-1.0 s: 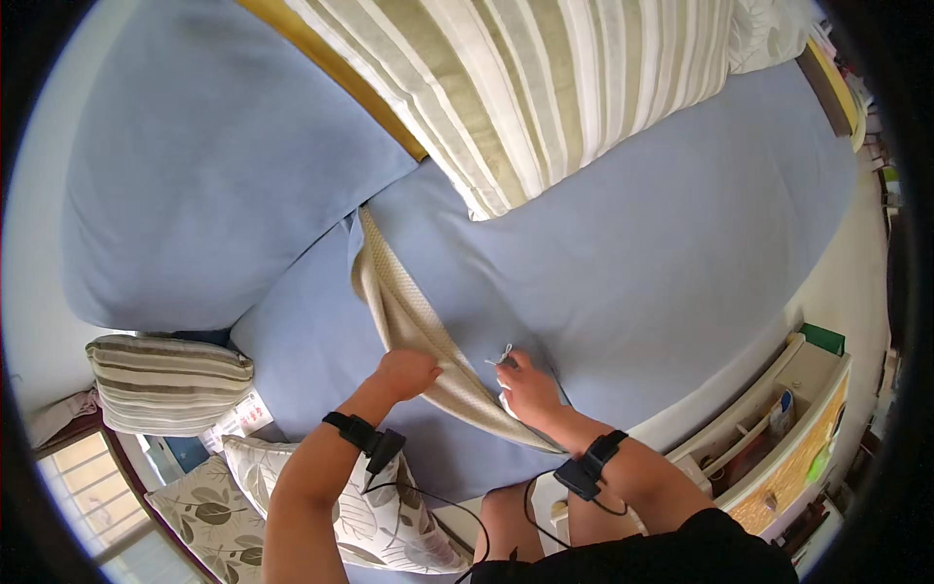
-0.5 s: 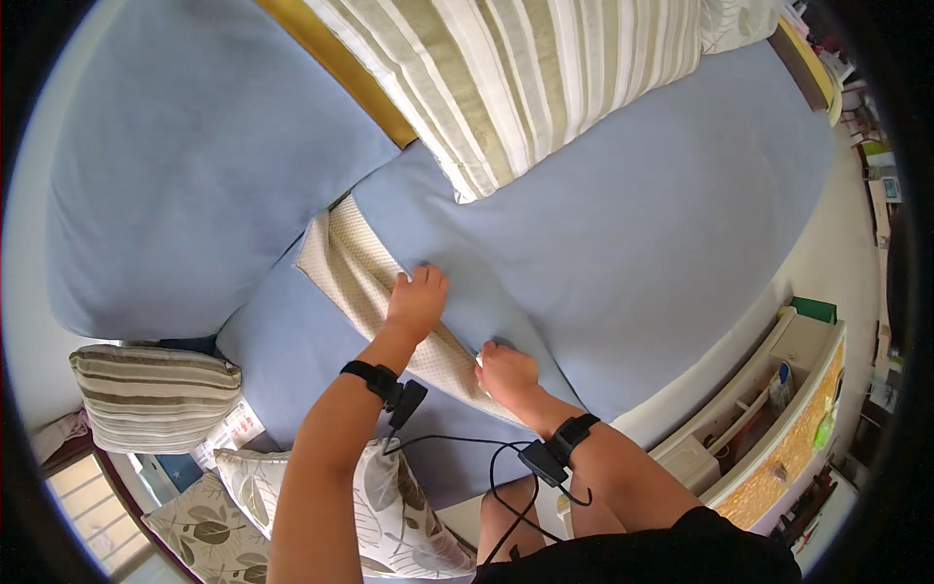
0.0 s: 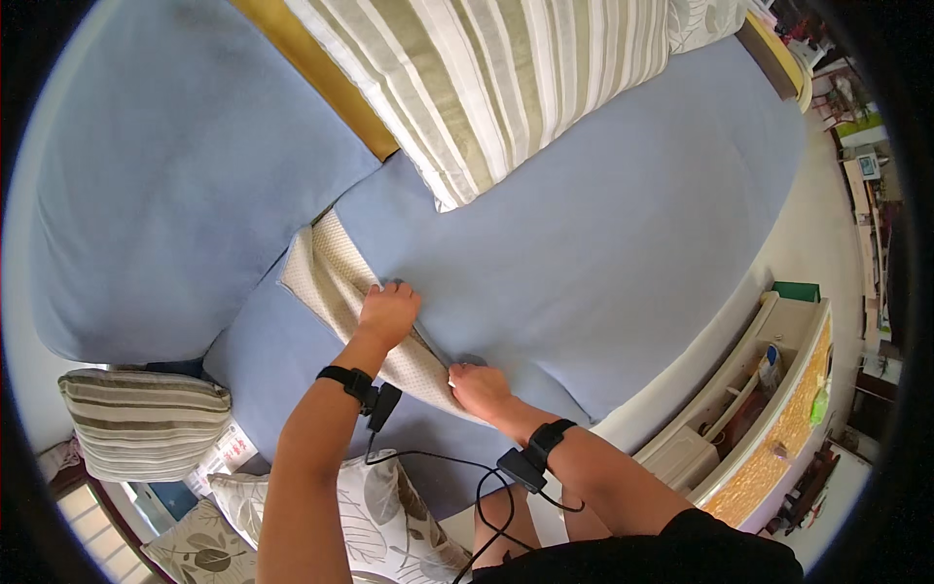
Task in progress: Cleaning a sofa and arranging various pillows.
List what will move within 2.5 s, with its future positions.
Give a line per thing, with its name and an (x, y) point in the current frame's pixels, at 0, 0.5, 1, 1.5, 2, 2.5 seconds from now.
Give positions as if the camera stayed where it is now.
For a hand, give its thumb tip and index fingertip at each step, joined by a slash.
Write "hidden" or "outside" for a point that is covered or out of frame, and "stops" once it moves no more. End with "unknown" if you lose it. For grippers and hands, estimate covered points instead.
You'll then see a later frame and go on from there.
blue sofa cover with cream underside: (333, 339) (333, 339) (333, 339) (333, 339) (333, 339) (335, 381)
large blue sofa seat cover: (584, 248) (583, 266) (574, 273) (569, 277) (573, 268) (560, 273)
crumpled white wipe: (452, 383) (534, 453) (522, 457) (506, 464) (537, 469) hidden
left hand: (403, 312)/(406, 305) (464, 381)/(464, 375) (488, 401)/(489, 396) (472, 411)/(471, 408) (467, 363)/(462, 343) (339, 355)/(318, 343)
right hand: (455, 385)/(459, 377) (518, 451)/(526, 466) (526, 453)/(540, 447) (514, 469)/(517, 464) (540, 469)/(542, 464) (521, 491)/(528, 485)

